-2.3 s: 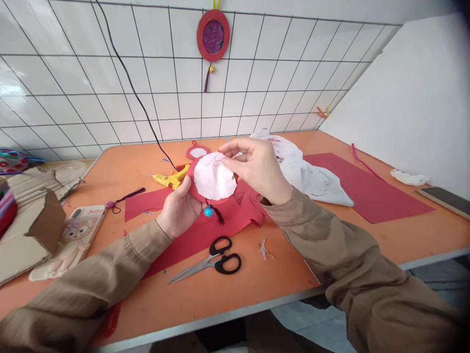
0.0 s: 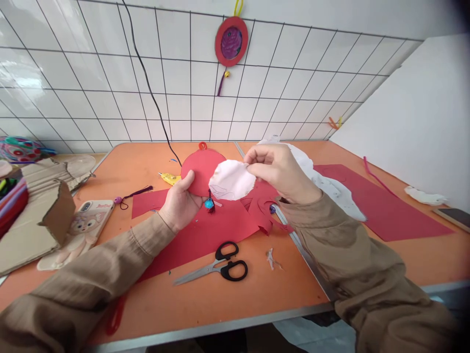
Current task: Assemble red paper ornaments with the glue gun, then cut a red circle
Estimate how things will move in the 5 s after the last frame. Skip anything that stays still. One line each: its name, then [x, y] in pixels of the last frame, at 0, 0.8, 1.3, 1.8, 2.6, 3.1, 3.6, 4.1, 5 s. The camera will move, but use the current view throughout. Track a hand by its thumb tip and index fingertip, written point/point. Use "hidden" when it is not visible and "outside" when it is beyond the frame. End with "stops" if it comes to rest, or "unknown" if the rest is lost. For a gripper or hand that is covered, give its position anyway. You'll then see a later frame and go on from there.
red paper disc with loop, blue bell and tassel: [203, 173] [214, 176] [217, 182] [216, 183] [215, 183] [214, 185] [209, 178] [207, 177] [196, 173]
white circle cutout: [232, 180] [222, 181] [219, 183] [219, 183] [218, 184] [215, 186] [209, 179] [208, 177] [197, 174]
red paper ring: [275, 210] [275, 210] [275, 210] [275, 210] [275, 210] [275, 210] [275, 210] [279, 209] [238, 171]
left hand: [193, 169]/[208, 163] [198, 166]/[217, 166] [203, 168]/[217, 170] [198, 171]/[215, 165] [221, 178]/[216, 176] [218, 175]/[214, 175] [209, 168]/[204, 173] [206, 165]/[203, 167] [200, 164]/[195, 168]
right hand: [248, 172]/[245, 171] [233, 163]/[232, 170] [229, 164]/[228, 171] [224, 164]/[221, 151] [218, 168]/[216, 158] [215, 179]/[214, 172] [279, 175]/[274, 178] [287, 219]/[291, 225] [235, 168]/[227, 144]

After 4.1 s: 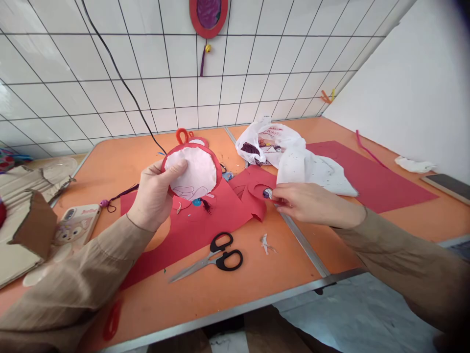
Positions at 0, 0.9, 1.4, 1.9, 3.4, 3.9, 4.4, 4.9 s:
red paper disc with loop, blue bell and tassel: [191, 172] [180, 168] [185, 176] [185, 174] [193, 176] [193, 176] [197, 179] [200, 178]
white circle cutout: [192, 173] [180, 169] [185, 177] [187, 175] [197, 178] [196, 177] [200, 180] [203, 178]
red paper ring: [270, 196] [222, 163] [206, 177] hidden [199, 183] [198, 181] [199, 181] [201, 179]
left hand: [188, 160]/[185, 162] [181, 159]/[178, 163] [190, 163]/[189, 167] [188, 163]/[185, 166] [196, 164]/[195, 167] [196, 164]/[195, 166] [202, 167]/[198, 169] [183, 154]/[189, 174]
right hand: [279, 204]/[283, 210] [220, 159]/[209, 133] [203, 171]/[194, 171] unknown

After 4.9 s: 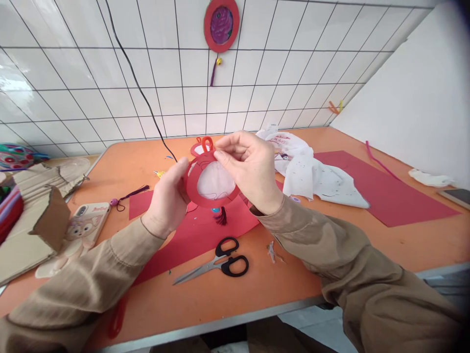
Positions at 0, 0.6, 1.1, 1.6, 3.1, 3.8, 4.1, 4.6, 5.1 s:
red paper disc with loop, blue bell and tassel: [211, 179] [208, 174] [206, 168] [205, 170] [203, 167] [201, 167] [201, 168] [200, 169] [193, 175]
white circle cutout: [214, 180] [209, 175] [207, 169] [205, 172] [204, 168] [203, 168] [202, 168] [201, 169] [194, 174]
red paper ring: [213, 180] [208, 175] [207, 169] [205, 172] [204, 168] [202, 168] [202, 168] [201, 169] [194, 175]
left hand: [196, 156]/[200, 176] [202, 161]/[199, 178] [198, 155]/[200, 167] [198, 158]/[197, 161] [185, 145]/[203, 160] [200, 154]/[198, 165] [197, 155]/[197, 166] [198, 156]/[200, 166] [186, 162]/[195, 166]
right hand: [212, 152]/[217, 151] [214, 144]/[216, 144] [208, 155]/[213, 160] [205, 158]/[213, 163] [207, 155]/[223, 165] [207, 153]/[231, 167] [210, 153]/[230, 166] [208, 179]/[210, 169] [221, 159]/[223, 172]

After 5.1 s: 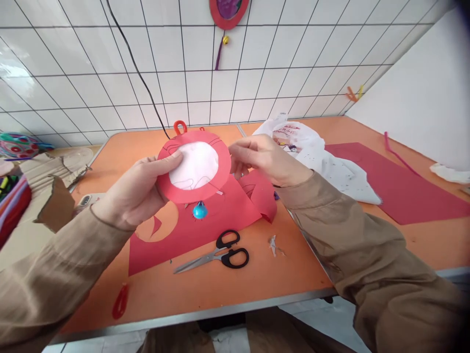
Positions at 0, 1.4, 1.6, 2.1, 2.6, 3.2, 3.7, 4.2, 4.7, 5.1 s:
red paper disc with loop, blue bell and tassel: [193, 167] [150, 136] [135, 124] [141, 128] [179, 167] [208, 194] [209, 196] [214, 199] stops
white circle cutout: [194, 166] [156, 137] [141, 128] [145, 131] [179, 167] [209, 194] [209, 196] [215, 199] stops
red paper ring: [194, 167] [152, 136] [137, 125] [142, 129] [179, 168] [209, 195] [209, 196] [215, 201] stops
black-handled scissors: [215, 255] [195, 251] stops
yellow hot glue gun: hidden hidden [185, 167] [190, 149] [195, 133] [267, 122] [253, 155] [248, 164] [248, 167] [248, 169]
left hand: [185, 153]/[195, 157] [137, 122]/[145, 124] [119, 110]/[127, 109] [123, 114]/[130, 116] [171, 150]/[176, 159] [208, 181]/[206, 192] [207, 183]/[201, 203] [211, 187]/[209, 205] [214, 191]/[212, 191] [211, 186]/[208, 193]
right hand: [222, 150]/[225, 163] [210, 259]/[212, 251] [204, 193]/[201, 194] unknown

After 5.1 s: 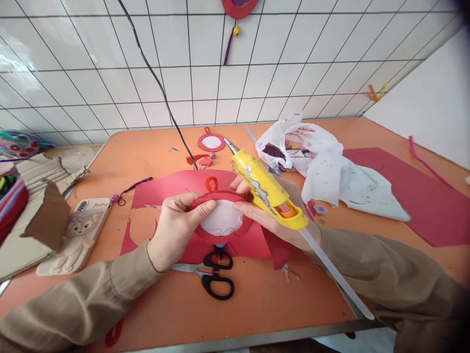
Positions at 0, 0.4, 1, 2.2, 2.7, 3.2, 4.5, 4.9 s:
red paper disc with loop, blue bell and tassel: [220, 217] [212, 195] [213, 192] [214, 194] [213, 196] stops
white circle cutout: [220, 218] [213, 195] [213, 192] [214, 197] [212, 199] [211, 197] [209, 201] [210, 201]
red paper ring: [220, 219] [213, 196] [213, 193] [214, 197] [213, 199] [211, 197] [210, 201] [211, 201]
yellow hot glue gun: [265, 186] [266, 171] [281, 167] [284, 204] [282, 217] [289, 219] [283, 222] [284, 222]
left hand: [219, 200]/[215, 208] [216, 177]/[210, 181] [215, 177]/[206, 185] [207, 188]/[205, 182] [205, 191]/[207, 181] [205, 188]/[208, 179] [208, 191]/[213, 184] [207, 190]/[210, 184]
right hand: [234, 201]/[242, 196] [236, 190]/[243, 181] [248, 183]/[254, 180] [259, 199]/[280, 203] [261, 208]/[286, 208] [266, 202]/[287, 208] [264, 208]/[291, 213] [265, 206]/[289, 213]

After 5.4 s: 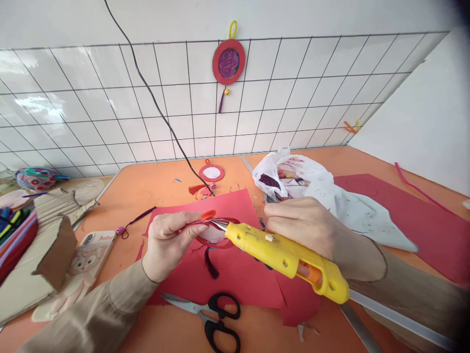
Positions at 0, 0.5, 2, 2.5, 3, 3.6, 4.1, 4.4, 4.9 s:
red paper disc with loop, blue bell and tassel: [212, 231] [212, 232] [212, 230] [225, 244] [231, 254] stops
white circle cutout: [212, 234] [212, 235] [213, 232] [227, 246] [234, 260] stops
red paper ring: [212, 234] [212, 235] [213, 232] [226, 246] [233, 258] stops
yellow hot glue gun: [281, 257] [278, 259] [292, 255] [288, 211] [270, 220] [269, 225] [265, 223] [264, 222] [262, 220]
left hand: [209, 223]/[211, 221] [207, 224]/[211, 220] [206, 220]/[208, 217] [223, 230]/[226, 232] [232, 243]/[241, 241] [231, 240]/[235, 243] [232, 237]/[236, 250] stops
right hand: [265, 236]/[289, 248] [265, 239]/[284, 248] [264, 243]/[270, 246] [249, 251]/[262, 221] [235, 236]/[253, 230] [233, 239]/[250, 237] [236, 238]/[251, 235] [236, 236]/[248, 234] [236, 236]/[246, 233]

